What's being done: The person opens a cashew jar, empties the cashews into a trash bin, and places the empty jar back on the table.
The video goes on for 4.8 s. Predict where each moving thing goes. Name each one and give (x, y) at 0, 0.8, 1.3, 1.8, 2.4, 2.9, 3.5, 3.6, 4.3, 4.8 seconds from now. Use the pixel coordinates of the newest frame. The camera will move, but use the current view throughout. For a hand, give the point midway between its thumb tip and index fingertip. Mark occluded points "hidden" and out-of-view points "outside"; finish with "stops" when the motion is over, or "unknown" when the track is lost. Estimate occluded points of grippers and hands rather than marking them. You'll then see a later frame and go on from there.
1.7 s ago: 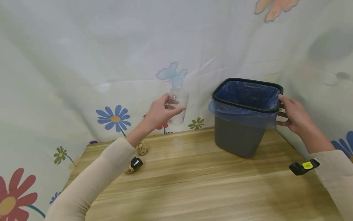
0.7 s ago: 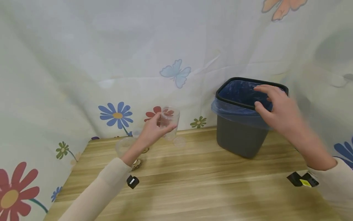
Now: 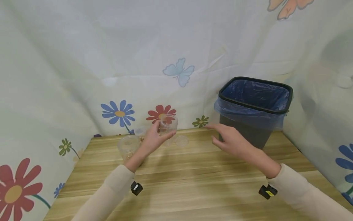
empty clear plastic jar: (168, 130) (169, 134) (174, 133) (177, 132) (177, 131) stops
wide clear plastic lid: (181, 141) (181, 141) (185, 139) (189, 137) stops
left hand: (168, 127) (168, 132) (172, 131) (176, 129) (175, 127) (172, 127) (157, 136) (155, 138) (150, 146) (147, 144)
right hand: (205, 131) (190, 140) (188, 141) (189, 141) (187, 142) (184, 141) (179, 145) (177, 145) stops

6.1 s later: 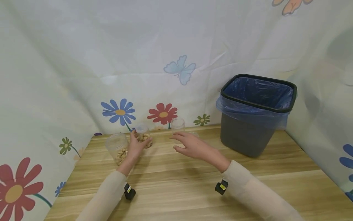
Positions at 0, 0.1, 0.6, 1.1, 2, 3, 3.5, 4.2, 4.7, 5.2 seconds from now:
small clear jar of cashews: (145, 137) (145, 137) (145, 137) (148, 137) (160, 147) (168, 153) (169, 154) (175, 156) stops
small translucent jar lid: (142, 128) (142, 128) (142, 129) (145, 129) (157, 138) (163, 142) (165, 143) (172, 144) stops
left hand: (141, 132) (141, 131) (144, 130) (148, 131) (159, 141) (167, 151) (170, 152) (175, 154) (175, 153) (174, 159)
right hand: (168, 142) (166, 141) (159, 139) (157, 137) (154, 138) (160, 145) (162, 147) (166, 148) (166, 147) (168, 152)

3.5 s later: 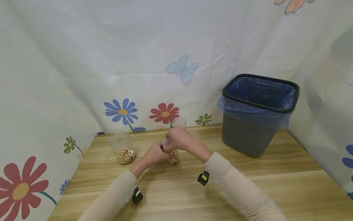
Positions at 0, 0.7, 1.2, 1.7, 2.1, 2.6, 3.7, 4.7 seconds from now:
small clear jar of cashews: (171, 153) (176, 156) (177, 156) (177, 158) (177, 157) stops
small translucent jar lid: (167, 142) (173, 144) (173, 145) (174, 147) (174, 146) (172, 143) stops
left hand: (171, 151) (177, 153) (176, 152) (176, 158) (177, 156) (176, 150) stops
right hand: (163, 146) (168, 147) (168, 146) (170, 151) (170, 151) (167, 147) (167, 147) (168, 144)

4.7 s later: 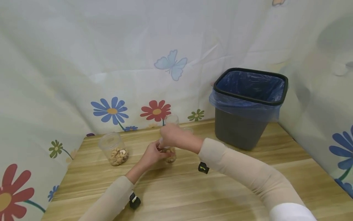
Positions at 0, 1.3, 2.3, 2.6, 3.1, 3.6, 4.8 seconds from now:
small translucent jar lid: (163, 141) (166, 145) hidden hidden (163, 144) (163, 143) (170, 134)
right hand: (161, 142) (159, 142) (157, 142) (160, 143) (161, 143) (160, 146) (168, 136)

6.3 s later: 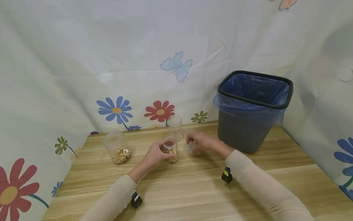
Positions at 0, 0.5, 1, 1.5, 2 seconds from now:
right hand: (187, 148) (188, 150) (188, 150) (186, 144) (190, 127)

